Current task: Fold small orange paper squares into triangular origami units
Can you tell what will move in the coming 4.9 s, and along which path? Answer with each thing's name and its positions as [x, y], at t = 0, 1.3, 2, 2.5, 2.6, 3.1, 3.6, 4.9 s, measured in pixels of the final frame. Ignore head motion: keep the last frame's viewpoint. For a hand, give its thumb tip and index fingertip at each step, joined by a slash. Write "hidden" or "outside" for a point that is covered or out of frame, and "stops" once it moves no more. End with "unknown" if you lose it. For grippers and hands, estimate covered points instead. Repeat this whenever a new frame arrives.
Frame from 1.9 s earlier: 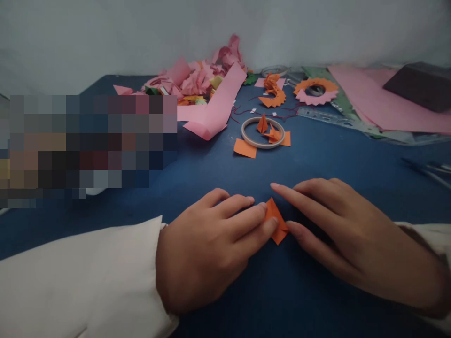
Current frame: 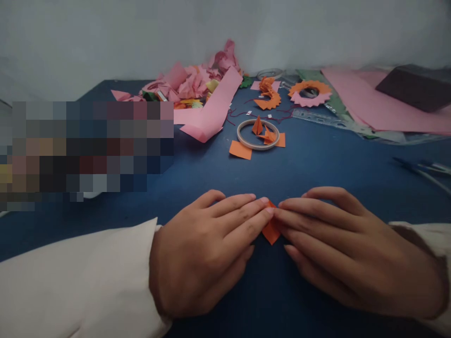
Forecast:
left hand: [253, 244]/[278, 217] [247, 245]/[270, 213] [254, 251]/[280, 225] [254, 254]/[280, 227] [255, 249]/[280, 225] [252, 247]/[278, 226] [250, 247]/[278, 226] [251, 246]/[273, 228]
right hand: [291, 247]/[282, 241] [290, 245]/[270, 230] [294, 238]/[279, 232] [293, 234]/[280, 228] [291, 232]/[279, 227] [292, 230]/[277, 223] [289, 227]/[274, 215] [289, 226]/[271, 205]

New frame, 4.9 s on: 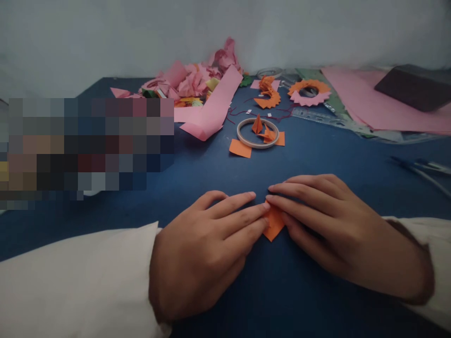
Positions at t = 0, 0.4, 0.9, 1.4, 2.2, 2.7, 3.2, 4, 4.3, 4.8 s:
small folded orange paper: [273, 221] [272, 220] [273, 220] [272, 221] [272, 219] [272, 215] [273, 217] [269, 229] [269, 239] [271, 260]
left hand: [250, 242]/[272, 225] [249, 240]/[270, 227] [238, 235]/[268, 230] [239, 236]/[261, 236] [249, 226]/[272, 203] [266, 222]/[263, 205] [261, 220]/[259, 209] [275, 224]/[264, 245] [271, 232]/[256, 254] [276, 243]/[256, 265]
right hand: [288, 222]/[270, 202] [285, 220]/[268, 202] [287, 220]/[269, 204] [287, 221]/[269, 204] [296, 235]/[275, 231] [282, 213]/[295, 227] [291, 234]/[282, 240] [297, 223]/[270, 206] [286, 243]/[270, 219] [293, 252]/[278, 233]

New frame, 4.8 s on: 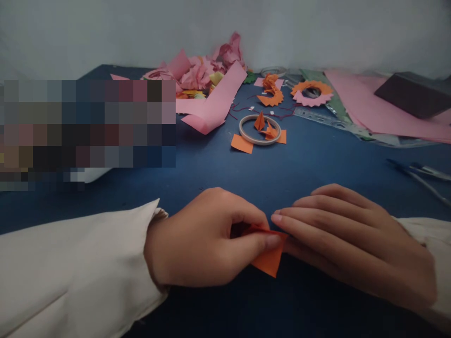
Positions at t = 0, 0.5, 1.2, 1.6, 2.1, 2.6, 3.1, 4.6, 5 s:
small folded orange paper: [268, 252] [270, 257] [268, 258] [267, 259] [267, 254] [268, 245] [274, 236] [289, 209] [291, 217]
left hand: [275, 235]/[254, 257] [273, 240]/[258, 263] [275, 244]/[263, 271] [274, 246]/[258, 270] [263, 247]/[260, 270] [273, 256]/[257, 264] [276, 248]/[267, 265] [292, 209]/[279, 234] [278, 215]/[269, 236]
right hand: [291, 246]/[277, 226] [320, 259]/[279, 238] [311, 247]/[279, 243] [297, 243]/[279, 240] [302, 250]/[281, 247] [306, 248]/[285, 243] [292, 238]/[284, 239] [298, 232]/[296, 242] [296, 272]/[329, 277]

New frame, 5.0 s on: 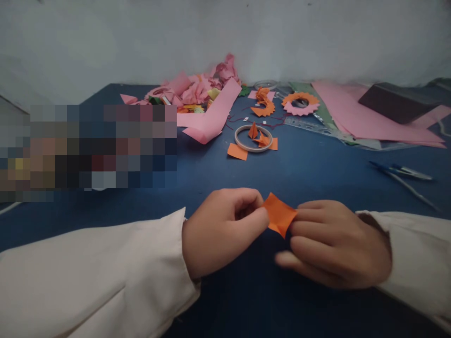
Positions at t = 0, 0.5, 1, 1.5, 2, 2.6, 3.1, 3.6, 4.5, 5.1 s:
small folded orange paper: [279, 214] [283, 211] [270, 219] [266, 227] [266, 233] [266, 235] [267, 232] [266, 211] stops
left hand: [267, 213]/[260, 231] [301, 247]/[261, 244] [270, 216]/[266, 234] [278, 224]/[266, 244] [281, 230]/[265, 246] [282, 229]/[267, 246] [282, 221]/[263, 244] [249, 214]/[247, 211] [250, 204]/[248, 200] [249, 202]/[247, 199]
right hand: [283, 261]/[314, 266] [284, 201]/[293, 221] [282, 217]/[285, 232] [275, 240]/[269, 215] [280, 237]/[273, 223] [288, 234]/[281, 228] [288, 229]/[282, 228] [287, 210]/[281, 210] [279, 219]/[276, 211] [280, 215]/[274, 210]

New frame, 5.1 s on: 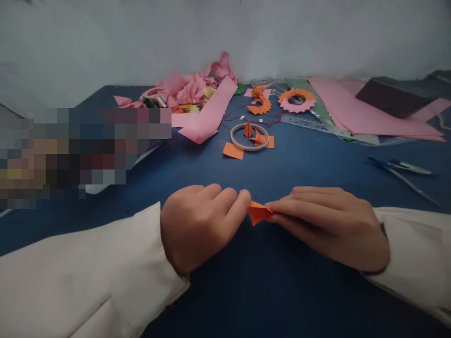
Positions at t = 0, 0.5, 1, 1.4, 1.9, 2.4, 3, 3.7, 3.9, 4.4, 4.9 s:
small folded orange paper: [259, 212] [259, 200] [263, 191] [260, 202] [258, 205] [260, 207] [261, 212] [257, 209] [259, 207] [265, 217] [266, 221]
left hand: [243, 203]/[242, 199] [235, 203]/[238, 208] [246, 198]/[251, 194] [244, 206]/[249, 208] [251, 206]/[250, 208] [249, 209]/[257, 210] [252, 207]/[263, 209] [243, 203]/[254, 201] [254, 212]/[244, 222] [257, 216]/[255, 223] [259, 221]/[256, 232]
right hand: [276, 215]/[269, 210] [279, 206]/[271, 199] [287, 202]/[277, 199] [281, 202]/[276, 202] [272, 212]/[265, 212] [270, 210]/[265, 210] [271, 210]/[264, 209] [273, 211]/[265, 212] [273, 217]/[271, 220] [270, 211]/[263, 214] [271, 212]/[265, 215]

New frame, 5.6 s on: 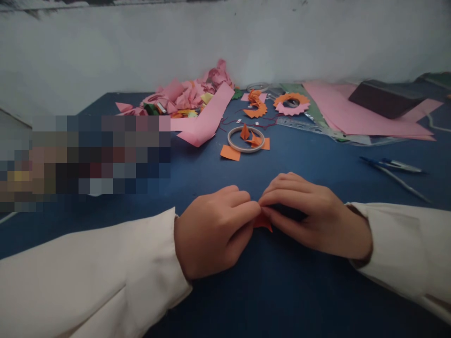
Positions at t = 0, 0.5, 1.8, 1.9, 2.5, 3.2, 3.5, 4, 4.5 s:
small folded orange paper: [262, 220] [264, 221] [265, 225] [265, 225] [265, 218] [271, 212] [274, 217] [277, 216] [275, 207]
left hand: [252, 219]/[253, 228] [249, 207]/[257, 216] [255, 211]/[259, 213] [254, 212]/[259, 214] [254, 213]/[260, 216] [250, 214]/[257, 214] [254, 218]/[258, 214] [261, 213]/[269, 209] [260, 213]/[265, 213]
right hand: [267, 211]/[263, 215] [266, 209]/[260, 212] [267, 213]/[260, 218] [267, 213]/[260, 218] [272, 216]/[257, 215] [270, 212]/[260, 215] [279, 204]/[264, 209] [280, 197]/[268, 203] [280, 198]/[268, 205]

